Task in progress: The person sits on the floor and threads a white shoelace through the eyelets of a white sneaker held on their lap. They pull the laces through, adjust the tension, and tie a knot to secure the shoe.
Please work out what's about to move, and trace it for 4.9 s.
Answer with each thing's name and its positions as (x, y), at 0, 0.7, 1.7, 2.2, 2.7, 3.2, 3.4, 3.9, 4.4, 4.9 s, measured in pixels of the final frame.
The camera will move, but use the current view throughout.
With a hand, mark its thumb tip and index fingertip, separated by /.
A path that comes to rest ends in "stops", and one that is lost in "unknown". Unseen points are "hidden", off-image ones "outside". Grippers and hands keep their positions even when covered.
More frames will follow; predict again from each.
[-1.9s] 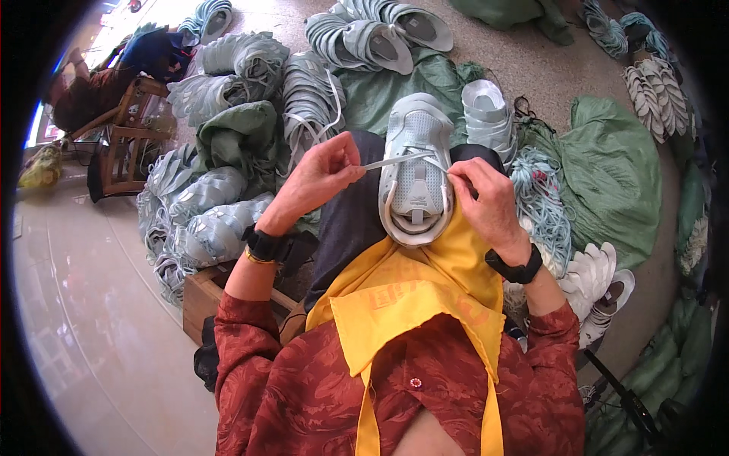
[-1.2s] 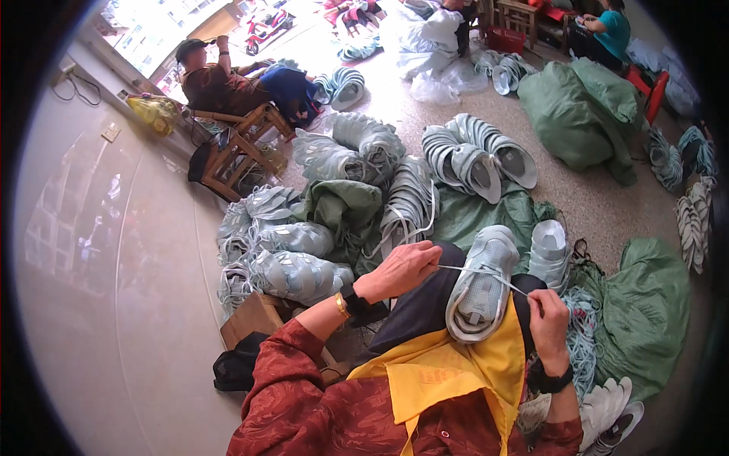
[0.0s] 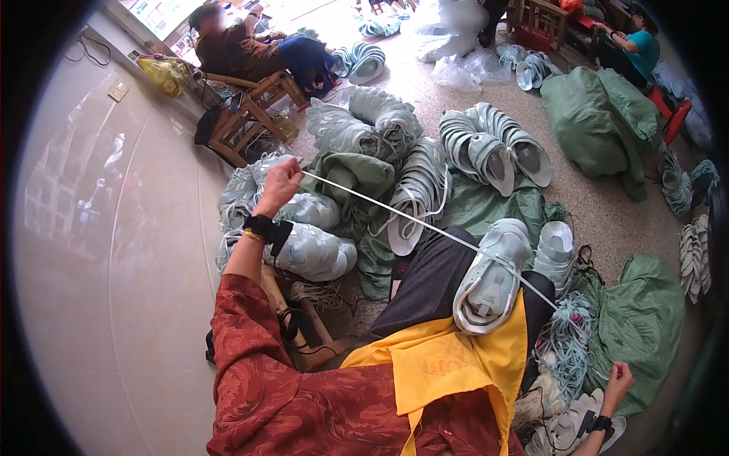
pale flat shoelace: (484, 253) (484, 252) (497, 260) (496, 260) (491, 259) (499, 262) stops
left hand: (301, 174)/(297, 173) (281, 178)/(277, 173) (378, 217)/(375, 215) (456, 247)/(449, 249) (475, 251)/(465, 250) (483, 248)/(471, 241) (483, 248)/(473, 243) (483, 254)/(475, 249) (482, 254)/(471, 248) (479, 253)/(467, 246)
right hand: (617, 366)/(617, 365) (619, 379)/(622, 375) (608, 334)/(606, 328) (522, 300)/(521, 297) (504, 277)/(503, 271) (518, 275)/(515, 269) (524, 290)/(520, 283) (526, 285)/(527, 273) (522, 277)/(524, 271) (517, 274)/(524, 273)

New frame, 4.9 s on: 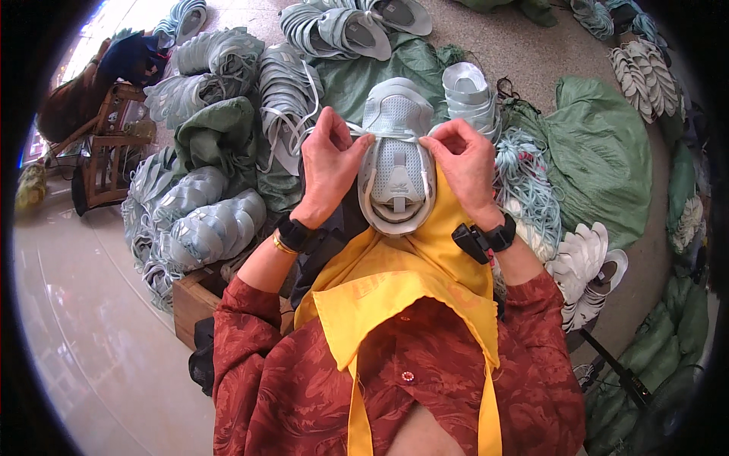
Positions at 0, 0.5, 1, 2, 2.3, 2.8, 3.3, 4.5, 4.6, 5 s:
pale flat shoelace: (396, 137) (399, 136) (399, 137) (383, 137) (407, 139) (418, 153) (445, 125) (402, 145) stops
left hand: (365, 137)/(345, 137) (382, 151)/(370, 142) (375, 152)/(370, 142) (373, 146)/(368, 141) (371, 148)/(364, 146) (361, 117)/(357, 117) (429, 139)/(426, 134) (247, 161)/(237, 163) (223, 167)/(214, 173) (339, 154)/(332, 147)
right hand: (425, 140)/(433, 135) (428, 147)/(428, 138) (432, 151)/(426, 143) (383, 145)/(389, 142) (523, 128)/(517, 139) (553, 94)/(521, 111) (593, 74)/(564, 65) (619, 206)/(617, 210) (612, 212)/(611, 215) (487, 162)/(483, 153)

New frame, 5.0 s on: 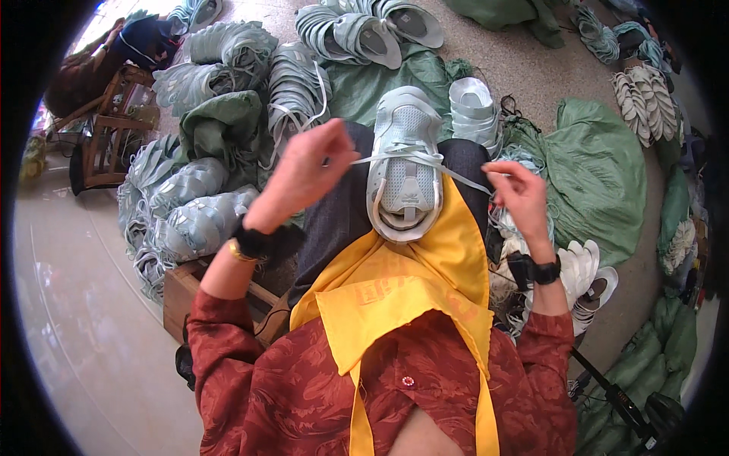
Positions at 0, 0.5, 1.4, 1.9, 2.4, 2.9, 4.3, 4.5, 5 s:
left hand: (351, 155)/(345, 147) (392, 153)/(377, 145) (391, 150)/(385, 148) (389, 165)/(376, 163) (370, 170)/(359, 170) (347, 176)/(335, 175) (184, 188)/(178, 190) (166, 191)/(161, 193) (155, 180)/(152, 180)
right hand: (490, 175)/(487, 166) (447, 180)/(447, 177) (461, 185)/(462, 187) (440, 160)/(443, 151) (434, 153)/(434, 145) (449, 183)/(453, 178) (577, 217)/(575, 210) (580, 221)/(576, 214) (565, 215)/(562, 215)

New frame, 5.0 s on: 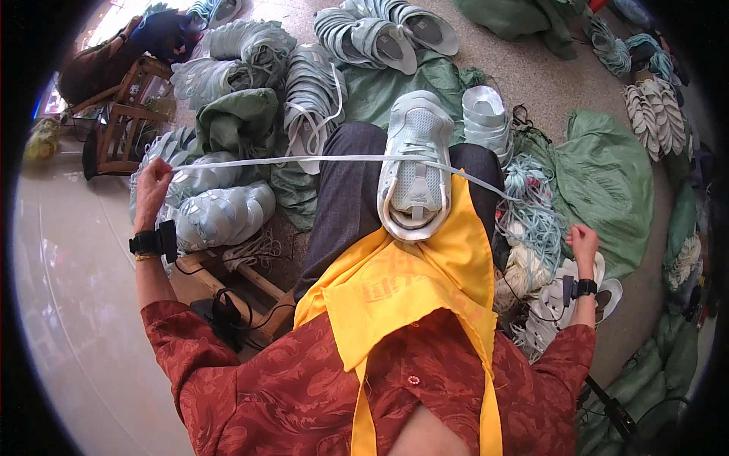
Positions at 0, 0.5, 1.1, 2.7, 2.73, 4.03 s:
left hand: (168, 169)/(166, 170) (230, 135)/(229, 135) (376, 162)/(369, 165) (391, 159)/(379, 158) (390, 158)/(379, 157) (390, 172)/(389, 159)
right hand: (572, 225)/(569, 225) (578, 175)/(568, 166) (457, 164)/(452, 156) (450, 168)/(458, 164) (451, 167)/(459, 163) (432, 183)/(437, 180)

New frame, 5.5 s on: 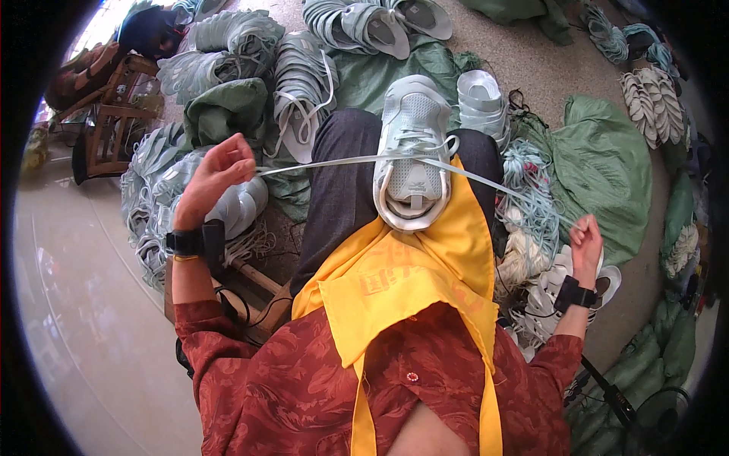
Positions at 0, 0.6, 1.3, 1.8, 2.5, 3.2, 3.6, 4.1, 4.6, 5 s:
pale flat shoelace: (413, 154) (419, 151) (420, 151) (419, 151) (417, 151) (412, 157) (414, 149) (442, 175) (412, 150) (405, 153)
left hand: (255, 161)/(249, 166) (397, 150)/(391, 141) (393, 133)/(393, 127) (396, 152)/(388, 145) (393, 161)/(379, 162) (330, 170)/(320, 172) (337, 90)/(325, 92) (438, 164)/(435, 156) (337, 100)/(329, 100) (316, 117)/(301, 117)
right hand: (589, 218)/(587, 222) (482, 180)/(477, 175) (468, 176)/(468, 177) (473, 183)/(475, 187) (442, 153)/(444, 143) (450, 171)/(453, 170) (450, 176)/(454, 174) (452, 183)/(448, 181) (511, 213)/(505, 207) (450, 194)/(451, 191)

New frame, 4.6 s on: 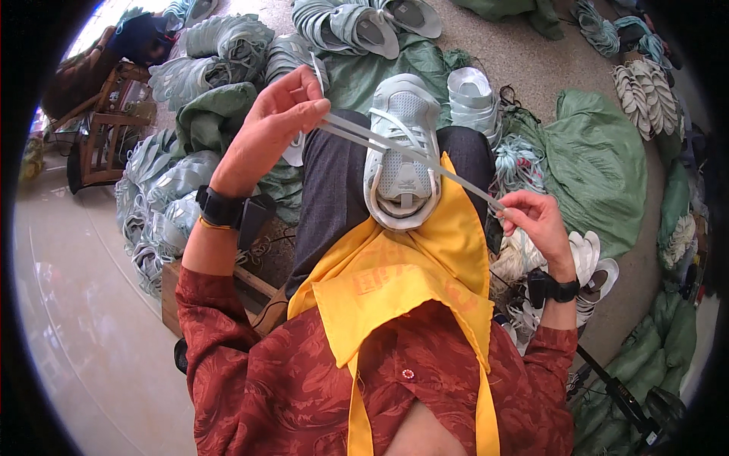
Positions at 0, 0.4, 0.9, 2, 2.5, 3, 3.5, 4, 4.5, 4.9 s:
pale flat shoelace: (402, 148) (395, 152) (405, 140) (405, 138) (415, 139) (417, 142) (415, 134) (413, 131) (414, 145) (406, 148)
left hand: (325, 101)/(317, 101) (307, 119)/(291, 120) (390, 172)/(390, 164) (387, 152)/(381, 150) (403, 156)/(400, 153) (403, 149)/(401, 147) (404, 150)/(403, 148) (405, 152)/(403, 146) (387, 148)/(386, 144) (353, 129)/(352, 129)
right hand: (505, 209)/(498, 203) (442, 192)/(443, 188) (411, 176)/(416, 166) (420, 193)/(418, 189) (422, 190)/(422, 185) (430, 164)/(429, 156) (434, 154)/(431, 149) (434, 153)/(429, 145) (463, 158)/(468, 152) (476, 147)/(474, 155)

